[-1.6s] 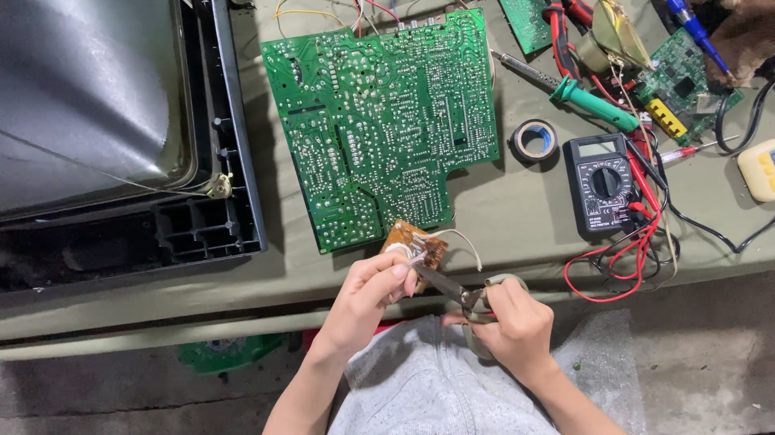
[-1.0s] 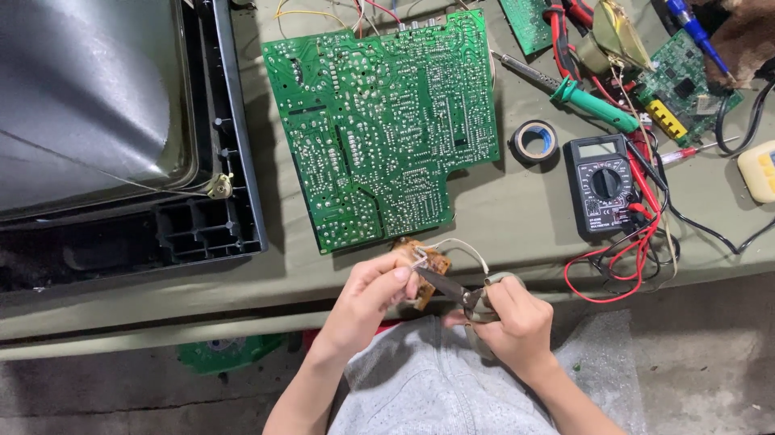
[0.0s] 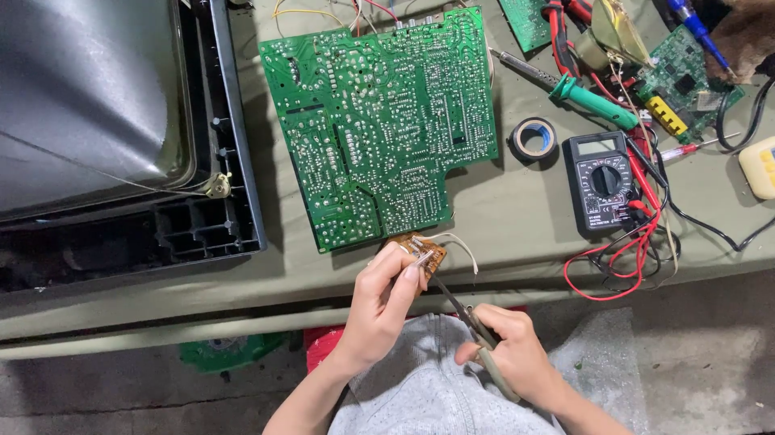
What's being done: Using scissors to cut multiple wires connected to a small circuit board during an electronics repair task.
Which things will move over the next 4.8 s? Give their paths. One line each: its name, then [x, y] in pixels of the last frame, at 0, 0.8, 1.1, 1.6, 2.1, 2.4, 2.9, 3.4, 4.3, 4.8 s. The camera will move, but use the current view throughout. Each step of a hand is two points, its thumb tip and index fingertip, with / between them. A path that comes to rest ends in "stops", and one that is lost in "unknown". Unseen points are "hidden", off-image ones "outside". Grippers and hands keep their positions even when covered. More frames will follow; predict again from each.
scissors with grey-green handles: [470, 320] [461, 331] [466, 322] [469, 310] [464, 317] [461, 320] [454, 324] stops
left hand: [412, 267]/[420, 293] [432, 271]/[388, 290] [405, 259]/[363, 287] [389, 252]/[397, 272] [399, 256]/[412, 276] [399, 258]/[411, 284] [391, 255]/[389, 285] [392, 258]/[391, 288] [395, 256]/[393, 286] [395, 258]/[399, 290]
right hand: [453, 355]/[481, 348] [441, 359]/[462, 357] [451, 347]/[467, 354] [475, 346]/[477, 346] [494, 356]/[477, 350] [486, 361]/[477, 353] [438, 360]/[470, 350] [445, 357]/[470, 347] [442, 362]/[468, 349] [437, 356]/[465, 347]

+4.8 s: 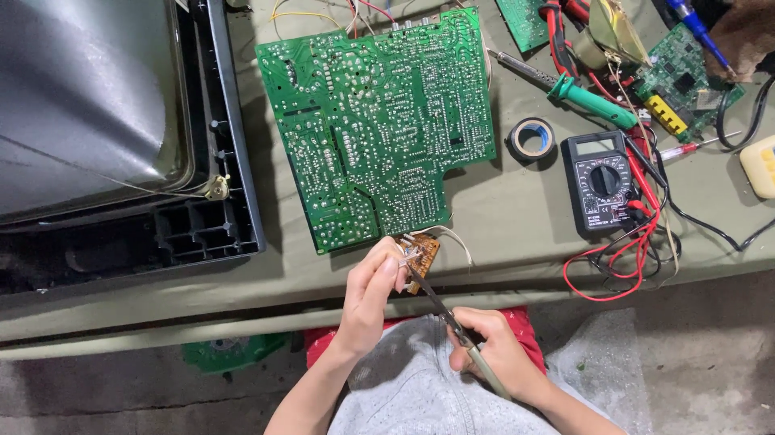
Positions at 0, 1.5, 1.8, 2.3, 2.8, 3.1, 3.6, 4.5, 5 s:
left hand: [392, 259]/[396, 292] [391, 259]/[386, 286] [389, 259]/[386, 289] [389, 260]/[396, 292] [394, 263]/[404, 294] [392, 262]/[402, 293] [398, 264]/[411, 295] [403, 265]/[420, 258] [405, 271]/[403, 279]
right hand: [435, 357]/[464, 349] [432, 357]/[464, 347] [431, 357]/[466, 347] [431, 352]/[463, 344] [431, 345]/[471, 332] [430, 346]/[470, 334] [439, 353]/[448, 333] [440, 356]/[474, 342] [456, 365]/[478, 349]

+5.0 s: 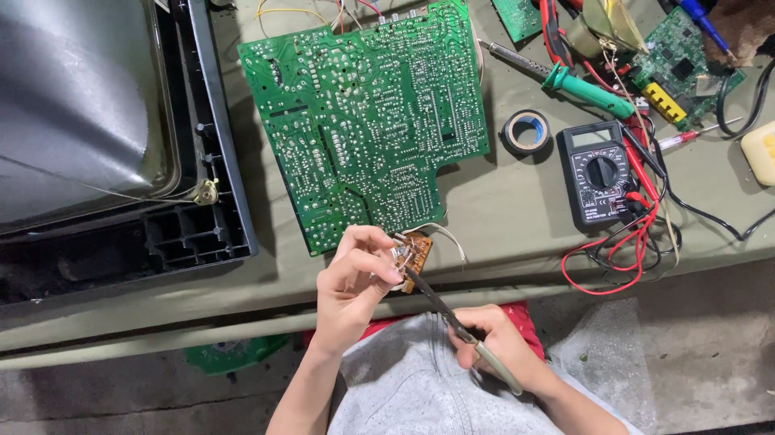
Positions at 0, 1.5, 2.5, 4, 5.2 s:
scissors with grey-green handles: [454, 324] [467, 304] [476, 293] [477, 292] [475, 298]
right hand: [453, 366]/[475, 349] [447, 347]/[493, 324] [451, 325]/[504, 298] [452, 327]/[501, 298] [452, 334]/[505, 311]

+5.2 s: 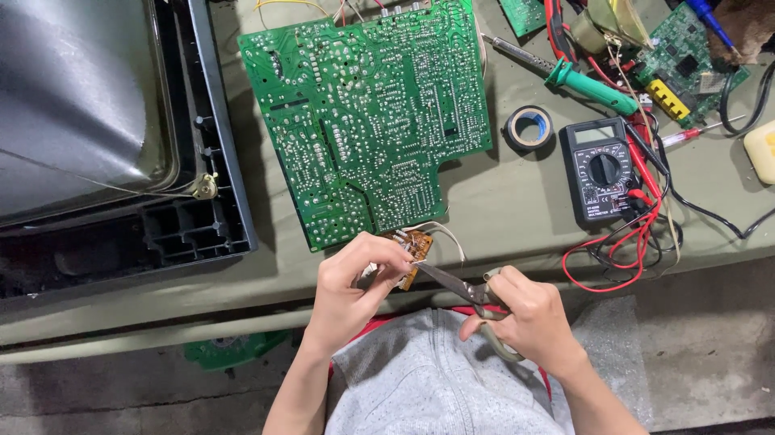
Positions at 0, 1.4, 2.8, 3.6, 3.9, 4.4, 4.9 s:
small brown circuit board with white wires: [413, 256] [409, 260] [403, 275] [407, 272] [409, 278] [414, 268] [413, 265]
scissors with grey-green handles: [476, 295] [456, 318] [455, 302] [520, 256] [498, 235] [499, 236] [500, 247]
left hand: [399, 269]/[405, 271] [420, 272]/[378, 286] [389, 258]/[377, 271] [396, 258]/[397, 263] [402, 263]/[400, 269] [407, 266]/[405, 270] [408, 265]/[409, 267]
right hand: [452, 330]/[506, 307] [432, 343]/[461, 336] [451, 334]/[460, 329] [457, 294]/[476, 291] [430, 277]/[462, 273] stops

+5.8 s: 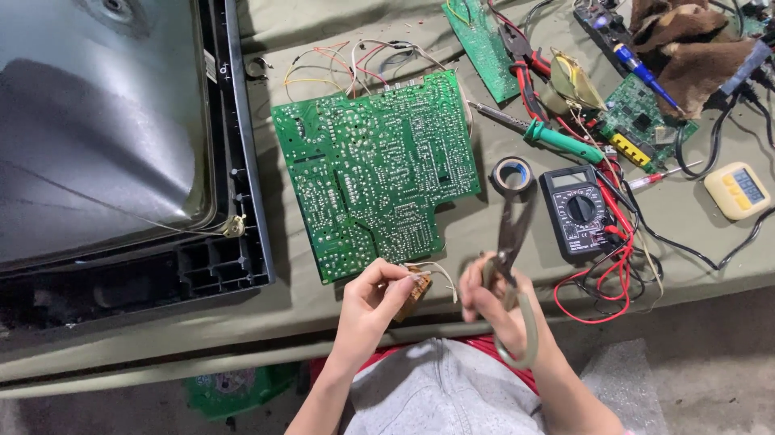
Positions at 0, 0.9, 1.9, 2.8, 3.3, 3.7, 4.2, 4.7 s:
scissors with grey-green handles: [501, 261] [459, 327] [456, 328] [454, 326] [461, 324] stops
left hand: [410, 279]/[412, 286] [400, 276]/[402, 285] [398, 276]/[400, 288] stops
right hand: [467, 287]/[472, 294] [453, 358]/[473, 361] [458, 360]/[469, 363] [452, 354]/[469, 362] [438, 353]/[479, 342] [440, 349]/[483, 339] stops

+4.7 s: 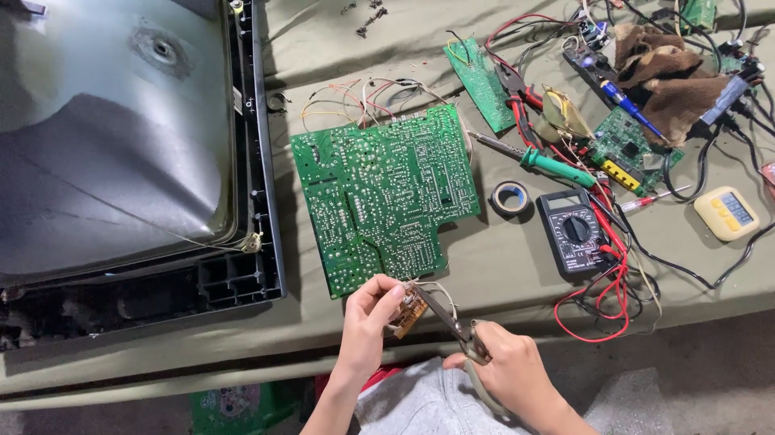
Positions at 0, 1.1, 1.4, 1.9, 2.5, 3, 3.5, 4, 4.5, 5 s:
scissors with grey-green handles: [463, 336] [458, 339] [450, 353] [445, 352] [447, 344] [447, 340] [468, 344] [486, 280] [488, 260] [473, 283]
left hand: [401, 288]/[401, 302] [421, 298]/[418, 309] [421, 303]/[384, 321] [414, 300]/[380, 322] [421, 307]/[379, 318] [398, 295]/[399, 321] [382, 293]/[381, 317] [401, 301]/[397, 328] [402, 304]/[394, 329] [408, 294]/[401, 324]
right hand: [444, 364]/[488, 354] [436, 364]/[475, 358] [432, 380]/[459, 382] [427, 376]/[458, 379] [438, 371]/[458, 377] [475, 379]/[459, 372] [465, 334]/[466, 369] [426, 302]/[453, 301] [441, 280]/[455, 288] [420, 305]/[449, 298]

